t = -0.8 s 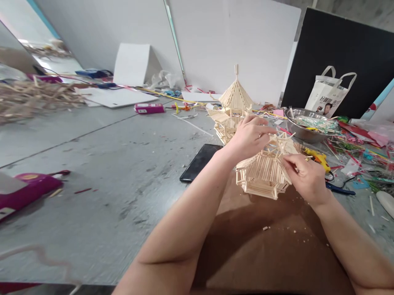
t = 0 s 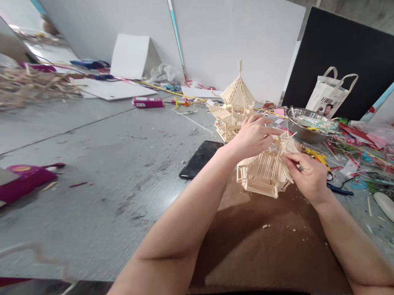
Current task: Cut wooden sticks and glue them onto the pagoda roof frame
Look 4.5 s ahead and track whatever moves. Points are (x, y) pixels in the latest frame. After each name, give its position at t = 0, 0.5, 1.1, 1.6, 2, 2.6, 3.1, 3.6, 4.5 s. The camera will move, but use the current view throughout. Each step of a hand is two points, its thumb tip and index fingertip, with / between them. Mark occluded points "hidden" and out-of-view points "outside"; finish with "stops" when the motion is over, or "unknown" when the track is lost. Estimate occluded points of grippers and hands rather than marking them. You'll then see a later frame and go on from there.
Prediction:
left hand: (268, 135)/(282, 134) (267, 133)/(277, 136) (267, 135)/(278, 138) (267, 136)/(278, 138) (267, 135)/(278, 138) (268, 134)/(277, 138) (269, 135)/(277, 137) (266, 132)/(276, 132) (284, 149)/(286, 147)

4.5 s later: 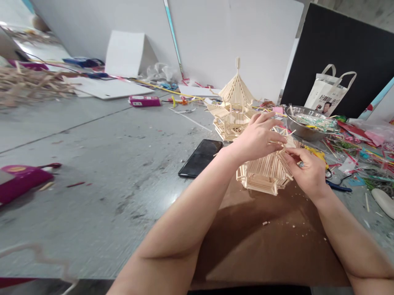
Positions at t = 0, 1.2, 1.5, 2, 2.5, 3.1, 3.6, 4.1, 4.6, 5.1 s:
thin wooden stick: (286, 164) (296, 148) (305, 161) (281, 206) (290, 199) (277, 186) (278, 187) (284, 196) (284, 192) (290, 191)
blue cutting pliers: (336, 187) (336, 187) (336, 187) (336, 187) (336, 187) (326, 191) (328, 188) (331, 185) (334, 186) (307, 197)
left hand: (283, 147)/(285, 145) (294, 146)/(290, 150) (306, 164)/(301, 173) (302, 207)/(292, 211) (302, 194)/(295, 199) (284, 180)/(278, 183) (285, 182)/(280, 186) (293, 191)/(286, 194) (292, 190)/(288, 195) (293, 193)/(288, 199)
right hand: (286, 157)/(284, 151) (299, 155)/(298, 148) (310, 159)/(307, 153) (279, 196)/(279, 191) (274, 171)/(274, 174) (321, 198)/(329, 195) unknown

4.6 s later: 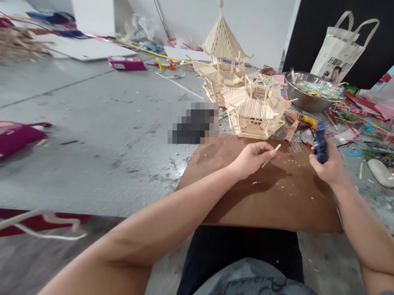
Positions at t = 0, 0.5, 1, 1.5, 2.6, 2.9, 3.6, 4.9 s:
thin wooden stick: (272, 156) (277, 154) (278, 159) (278, 158) (280, 155) stops
blue cutting pliers: (321, 143) (293, 156) (289, 161) (289, 161) (290, 160) stops
left hand: (280, 154)/(276, 159) (280, 156)/(275, 162) (281, 159)/(279, 165) (280, 159)/(281, 164) (282, 163)/(280, 164) (277, 158)/(277, 164) (279, 160)/(275, 167) (285, 157)/(279, 164)
right hand: (310, 155)/(309, 141) (297, 168)/(292, 150) (294, 171)/(289, 156) (294, 171)/(289, 156) (295, 171)/(292, 160) (294, 170)/(290, 157) (294, 171)/(291, 159) (293, 170)/(288, 154)

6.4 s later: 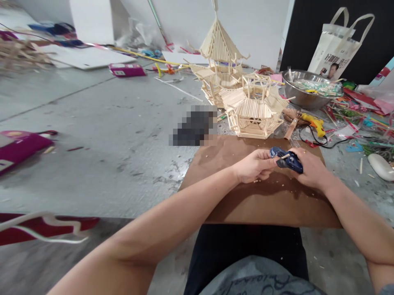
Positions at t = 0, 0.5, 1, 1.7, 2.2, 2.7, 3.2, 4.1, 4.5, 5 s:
thin wooden stick: (281, 159) (281, 157) (280, 152) (282, 159) (281, 159) (278, 151) (281, 155) (278, 154) (275, 151) (268, 154)
blue cutting pliers: (289, 161) (289, 160) (289, 156) (288, 161) (289, 162) (288, 154) (289, 158) (290, 156) (291, 153) (298, 144)
left hand: (283, 161)/(275, 166) (284, 160)/(278, 166) (284, 156)/(277, 164) (283, 161)/(269, 167) (283, 163)/(277, 170) (284, 155)/(283, 158) (283, 159)/(277, 164) (283, 158)/(278, 164) (282, 153)/(278, 160) (276, 147)/(275, 152)
right hand: (292, 169)/(287, 154) (293, 171)/(290, 158) (292, 168)/(287, 151) (289, 171)/(286, 154) (291, 172)/(289, 157) (294, 167)/(290, 152) (293, 168)/(288, 151) (294, 169)/(291, 157) (296, 165)/(295, 156) (295, 154)/(306, 142)

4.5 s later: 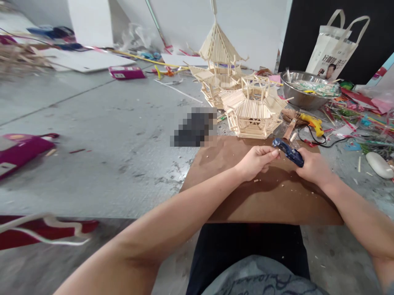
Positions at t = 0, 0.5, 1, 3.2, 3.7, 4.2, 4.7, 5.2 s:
thin wooden stick: (275, 151) (268, 154) (268, 152) (264, 154) (264, 154) (266, 153) (269, 155) (270, 157)
blue cutting pliers: (290, 152) (297, 144) (296, 148) (297, 143) stops
thin wooden stick: hidden hidden hidden hidden (348, 126) (319, 133) (275, 143) (275, 141)
left hand: (282, 152)/(278, 160) (275, 147)/(275, 152) (275, 147)/(272, 149) (270, 147)/(265, 154) (271, 148)/(266, 153) (272, 146)/(271, 154) (274, 154)/(275, 156) (272, 157)/(274, 160)
right hand: (295, 165)/(294, 156) (294, 154)/(305, 142) (293, 153)/(298, 139) unknown

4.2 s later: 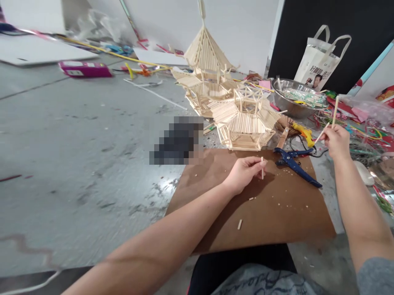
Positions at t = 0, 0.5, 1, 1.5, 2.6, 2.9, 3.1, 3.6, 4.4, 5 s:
thin wooden stick: (262, 168) (265, 169) (266, 171) (266, 172) (266, 178) (266, 177) (266, 178) (261, 164) (263, 167) (265, 169)
thin wooden stick: (311, 143) (271, 157) (271, 156) (270, 157) (270, 170) (271, 164) (271, 161) (272, 152) (264, 166) (267, 167)
thin wooden stick: hidden hidden hidden hidden hidden hidden hidden (276, 174) (270, 163) hidden
left hand: (269, 162)/(266, 169) (269, 168)/(271, 170) (267, 172)/(269, 173) (268, 172)/(270, 176) (268, 176)/(270, 180) (269, 177)/(266, 181) (270, 176)/(269, 180) (268, 161)/(266, 166) (265, 166)/(266, 168) (265, 171)/(269, 171)

